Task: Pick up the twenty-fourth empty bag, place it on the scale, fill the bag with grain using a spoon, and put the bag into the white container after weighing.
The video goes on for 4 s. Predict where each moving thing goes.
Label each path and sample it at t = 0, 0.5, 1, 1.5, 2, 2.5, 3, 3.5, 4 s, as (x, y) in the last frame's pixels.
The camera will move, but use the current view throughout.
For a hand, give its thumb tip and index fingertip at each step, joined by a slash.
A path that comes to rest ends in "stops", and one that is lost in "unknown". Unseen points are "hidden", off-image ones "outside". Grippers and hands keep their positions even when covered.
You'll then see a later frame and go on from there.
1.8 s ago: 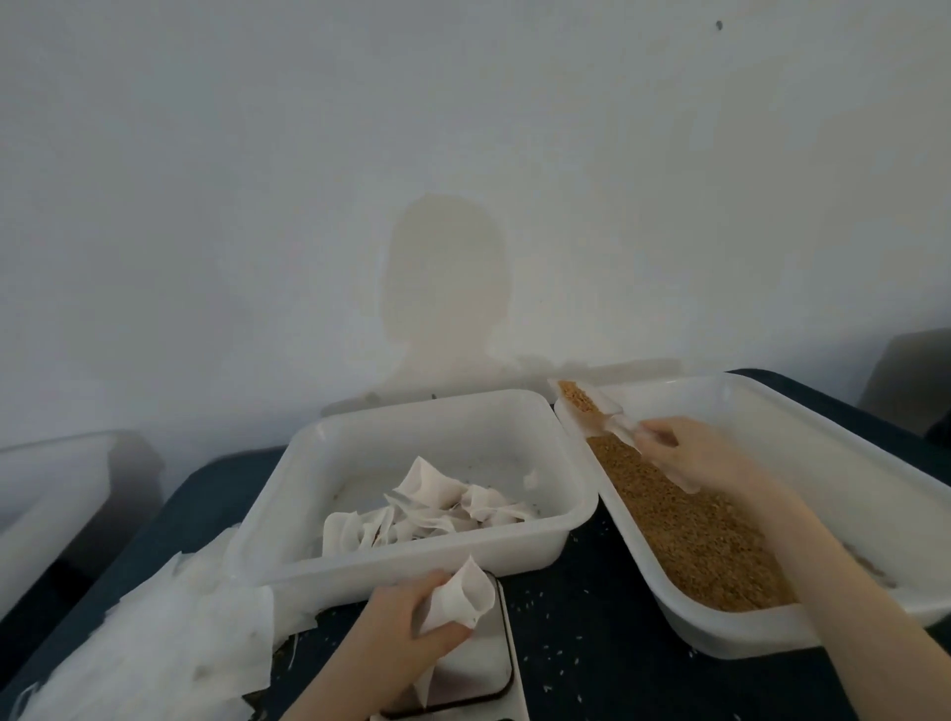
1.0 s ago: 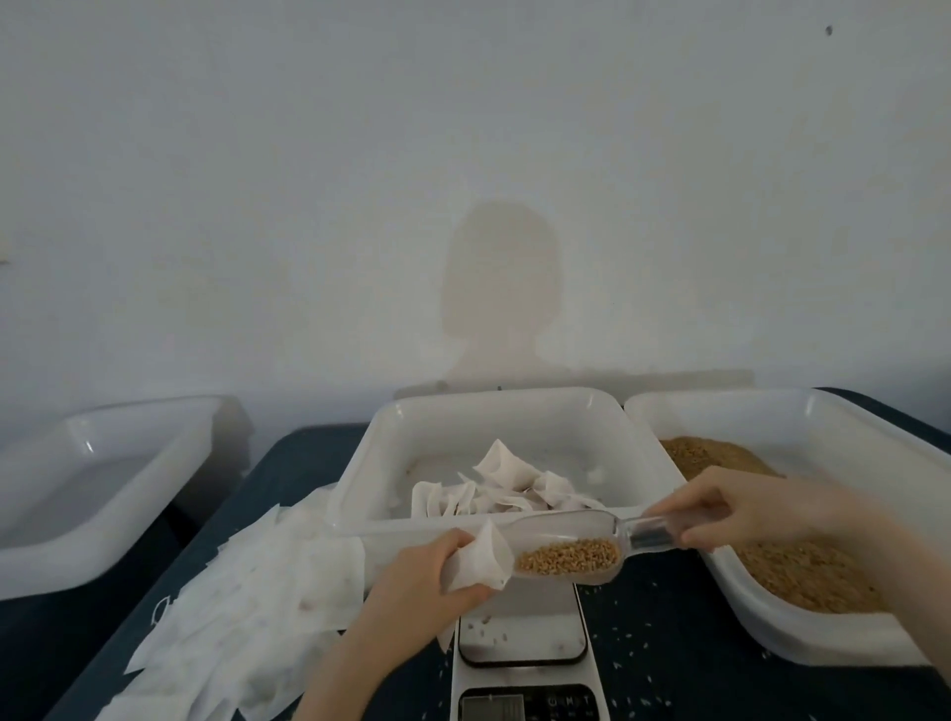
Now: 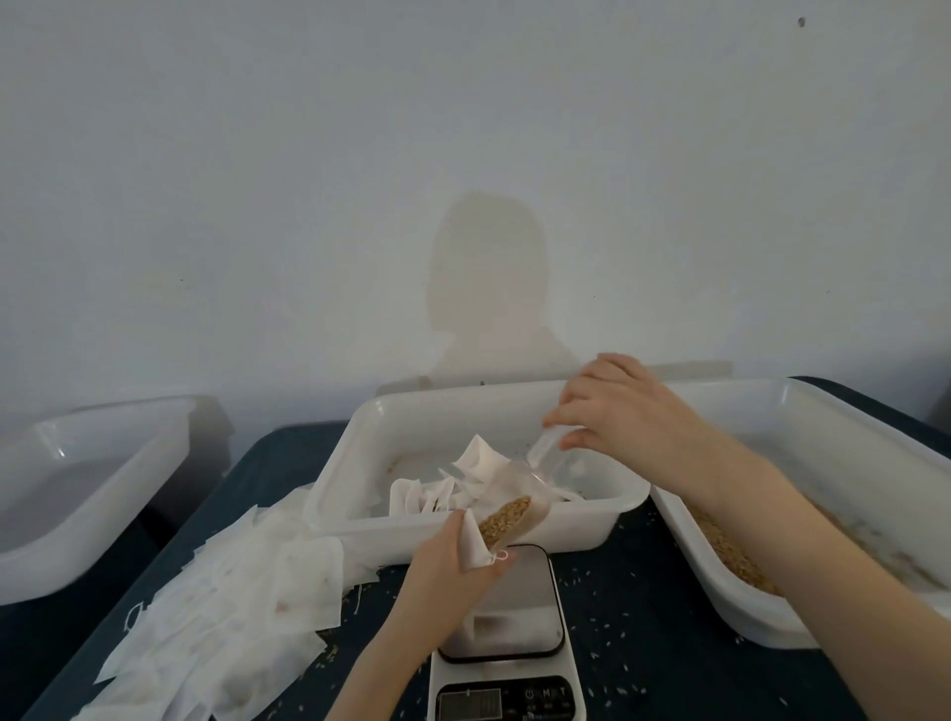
clear plastic scoop: (526, 488) (508, 473) (530, 478) (665, 445) (717, 515) (712, 521) (707, 528) stops
white drawstring filter bag: (474, 550) (481, 550) (471, 544) (510, 566) (502, 575) (485, 580) (485, 580) (485, 580) (459, 583)
left hand: (506, 549)/(482, 534) (516, 534)/(484, 523) (503, 536)/(476, 531) (537, 539)/(535, 528) (487, 569)/(500, 569) (409, 560)/(427, 563) (392, 571)/(410, 578) (396, 574)/(414, 582) (405, 576)/(418, 579)
right hand: (546, 432)/(527, 409) (515, 397)/(502, 404) (561, 436)/(551, 417) (717, 473)/(706, 471) (728, 517)/(783, 553) (661, 487)/(659, 495) (581, 581)/(581, 599) (529, 576)/(536, 584) (453, 542)/(462, 556)

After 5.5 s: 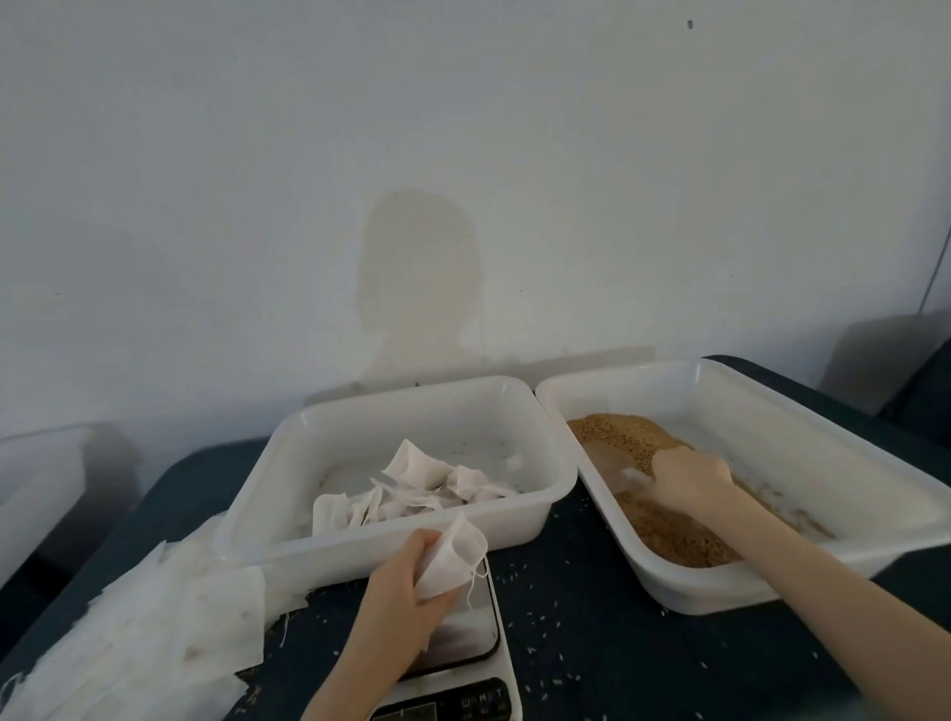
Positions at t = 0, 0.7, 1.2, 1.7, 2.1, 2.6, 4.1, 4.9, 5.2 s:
clear plastic scoop: (621, 468) (615, 431) (550, 436) (486, 546) (476, 560) (431, 518) (613, 479) (636, 501) (636, 501)
white drawstring filter bag: (450, 562) (442, 564) (404, 563) (381, 578) (402, 593) (408, 571) (406, 591) stops
left hand: (464, 579)/(452, 547) (450, 584)/(444, 556) (419, 578)/(411, 546) (393, 591)/(385, 565) (433, 619)/(408, 552) (440, 577)/(412, 551) (346, 574)/(365, 569) (317, 593)/(339, 594) (365, 602)/(361, 573)
right hand: (629, 479)/(669, 491) (623, 429)/(669, 453) (608, 437)/(597, 438) (562, 532)/(545, 537) (534, 541)/(525, 535) (513, 436)/(477, 453) (615, 457)/(627, 460) (482, 563)/(484, 575) (487, 562)/(484, 571)

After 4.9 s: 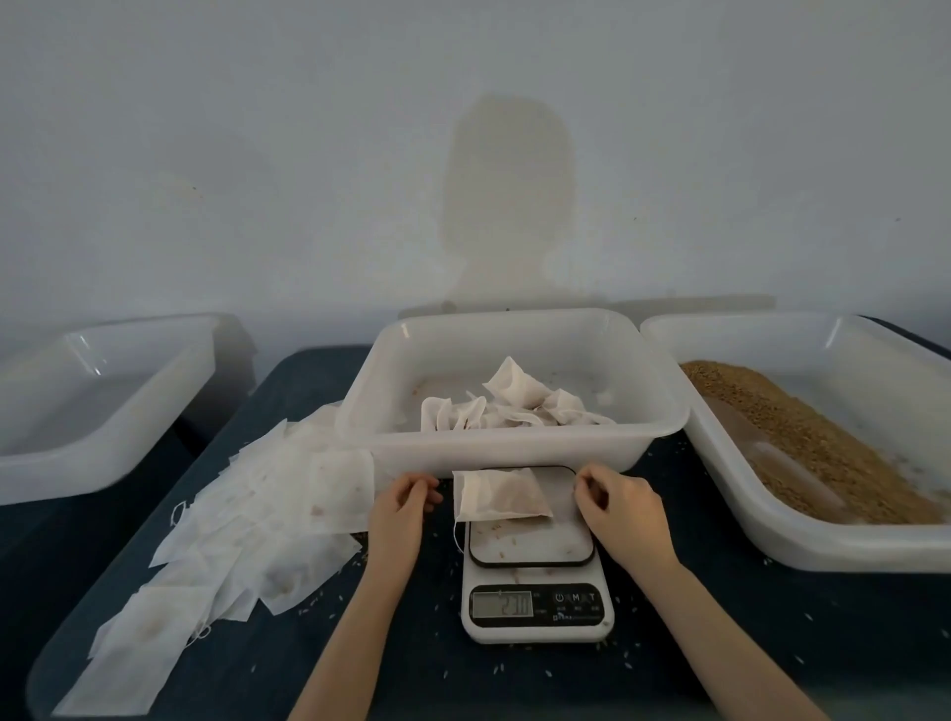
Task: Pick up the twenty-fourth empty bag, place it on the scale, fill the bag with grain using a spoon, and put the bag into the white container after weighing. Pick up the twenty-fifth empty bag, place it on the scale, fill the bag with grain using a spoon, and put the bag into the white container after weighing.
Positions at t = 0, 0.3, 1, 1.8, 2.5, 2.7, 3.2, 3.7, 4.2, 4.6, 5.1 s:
white drawstring filter bag: (501, 495) (501, 495) (453, 351) (442, 419) stops
white drawstring filter bag: (340, 491) (340, 491) (340, 491) (339, 475) (404, 470) (460, 457) (500, 468) (528, 470) (537, 484) (551, 508) (564, 512)
left hand: (420, 482)/(440, 486) (467, 496)/(466, 470) (434, 333)/(442, 335) (378, 502)/(377, 486) (399, 457)/(408, 448) (445, 439)/(453, 420) (468, 458)/(466, 443) (528, 494)/(526, 485) (523, 457)/(530, 462) (533, 444)/(522, 455) (551, 452)/(541, 465)
right hand: (577, 483)/(578, 493) (581, 483)/(578, 491) (584, 478)/(580, 491) (580, 479)/(574, 491) (570, 464)/(564, 473) (519, 469)/(504, 461) (524, 464)/(518, 477) (531, 458)/(521, 461) (545, 465)/(546, 441) (558, 469)/(517, 460) (577, 482)/(578, 508)

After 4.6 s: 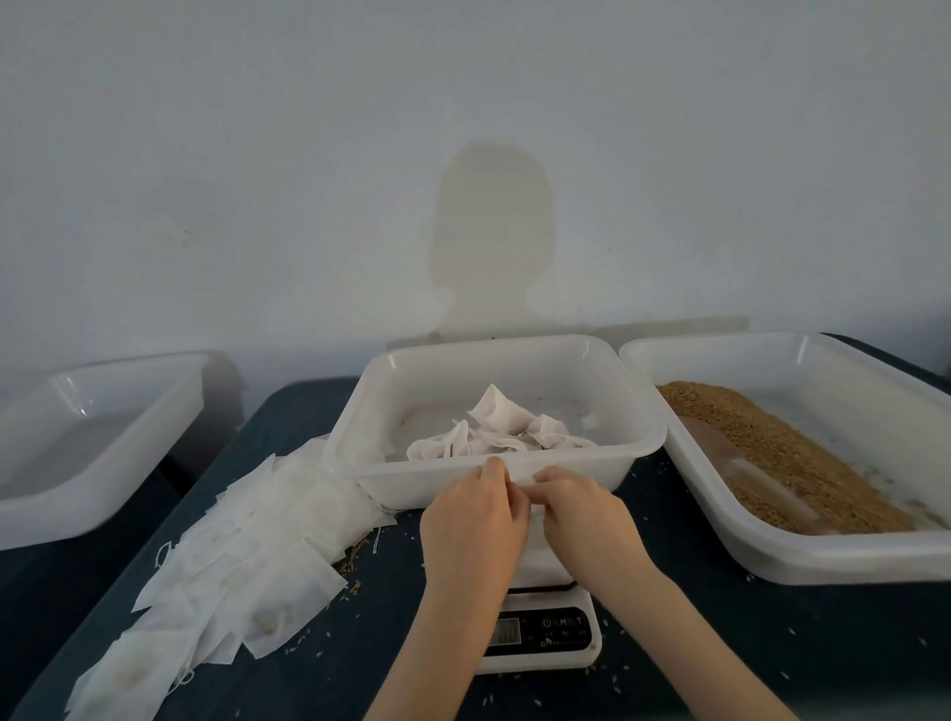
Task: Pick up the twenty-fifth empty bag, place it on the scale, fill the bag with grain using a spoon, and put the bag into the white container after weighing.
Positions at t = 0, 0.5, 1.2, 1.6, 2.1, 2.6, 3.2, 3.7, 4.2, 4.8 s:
clear plastic scoop: (734, 465) (734, 465) (734, 465) (736, 451) (746, 443) (713, 424) (691, 379) (595, 403) (606, 437) (621, 422)
white drawstring filter bag: (533, 532) (546, 536) (579, 492) (633, 469) (655, 467) (644, 468) (584, 453) (502, 445) (512, 458) (557, 479)
left hand: (515, 469)/(505, 481) (533, 477)/(523, 490) (596, 509)/(566, 509) (634, 496)/(613, 489) (656, 496)/(637, 490) (640, 498)/(627, 497) (589, 479)/(585, 470) (511, 467)/(491, 464) (524, 479)/(506, 460) (581, 491)/(555, 474)
right hand: (542, 494)/(502, 486) (560, 506)/(562, 531) (597, 482)/(600, 494) (742, 466)/(771, 483) (763, 433)/(794, 448) (730, 426)/(751, 449) (742, 397)/(725, 386) (673, 422)/(640, 396) (679, 432)/(642, 414) (683, 346)/(608, 350)

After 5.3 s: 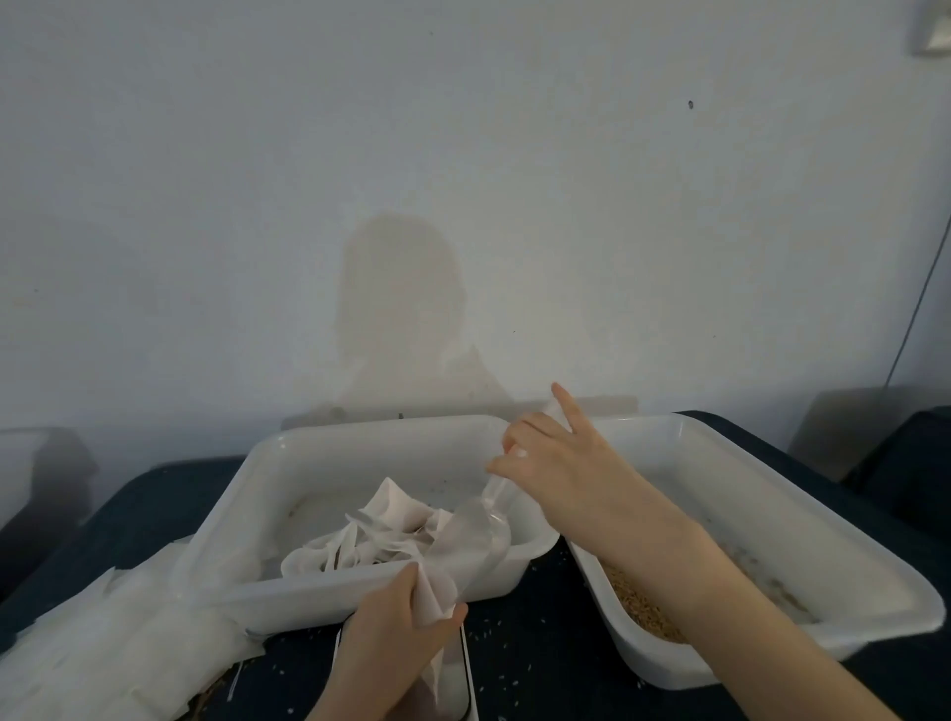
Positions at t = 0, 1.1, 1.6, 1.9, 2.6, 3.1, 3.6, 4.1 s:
clear plastic scoop: (475, 532) (683, 524) (656, 505) (644, 494) (638, 492) (601, 474) (502, 561) (481, 573)
white drawstring filter bag: (434, 601) (434, 608) (433, 603) (438, 606) (441, 604) (429, 598) (400, 598) (414, 606)
left hand: (463, 601)/(443, 584) (463, 596)/(449, 603) (457, 594)/(443, 605) (466, 600)/(452, 606) (473, 597)/(456, 602) (459, 593)/(442, 598) (441, 609)/(415, 598) (457, 622)/(416, 596)
right hand: (559, 461)/(492, 453) (743, 506)/(710, 500) (727, 509)/(688, 484) (713, 499)/(681, 479) (713, 503)/(679, 478) (671, 485)/(642, 459) (590, 533)/(551, 526) (549, 523)/(504, 522)

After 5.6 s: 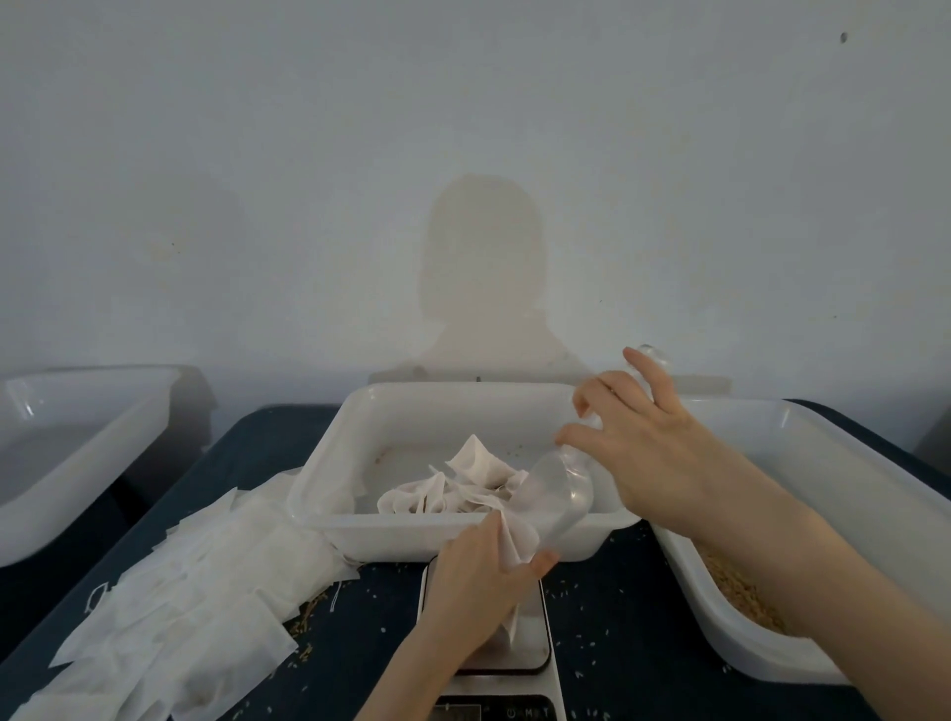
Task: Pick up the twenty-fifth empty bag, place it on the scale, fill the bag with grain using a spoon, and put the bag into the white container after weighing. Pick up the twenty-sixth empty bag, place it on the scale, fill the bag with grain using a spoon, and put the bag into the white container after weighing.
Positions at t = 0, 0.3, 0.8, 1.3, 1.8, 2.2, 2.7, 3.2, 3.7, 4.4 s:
clear plastic scoop: (556, 491) (571, 484) (718, 425) (699, 515) (695, 510) (702, 532) (702, 532) (702, 532) (702, 532) (708, 520)
white drawstring filter bag: (516, 547) (509, 534) (517, 575) (506, 574) (501, 588) (483, 592) (483, 592) (468, 595) (479, 577) (527, 537)
left hand: (557, 549)/(513, 554) (536, 528)/(506, 541) (518, 561)/(530, 565) (500, 585)/(514, 566) (491, 576)/(502, 566) (396, 557)/(416, 572) (394, 566)/(409, 584) (396, 567)/(409, 589) (522, 633)/(459, 515) (536, 572)/(528, 561)
right hand: (645, 434)/(587, 433) (691, 444)/(600, 423) (796, 479)/(781, 444) (760, 534)/(742, 535) (714, 514)/(727, 512) (554, 535)/(549, 542) (555, 563)/(551, 569) (456, 606)/(474, 587) (479, 529)/(483, 542) (721, 486)/(731, 500)

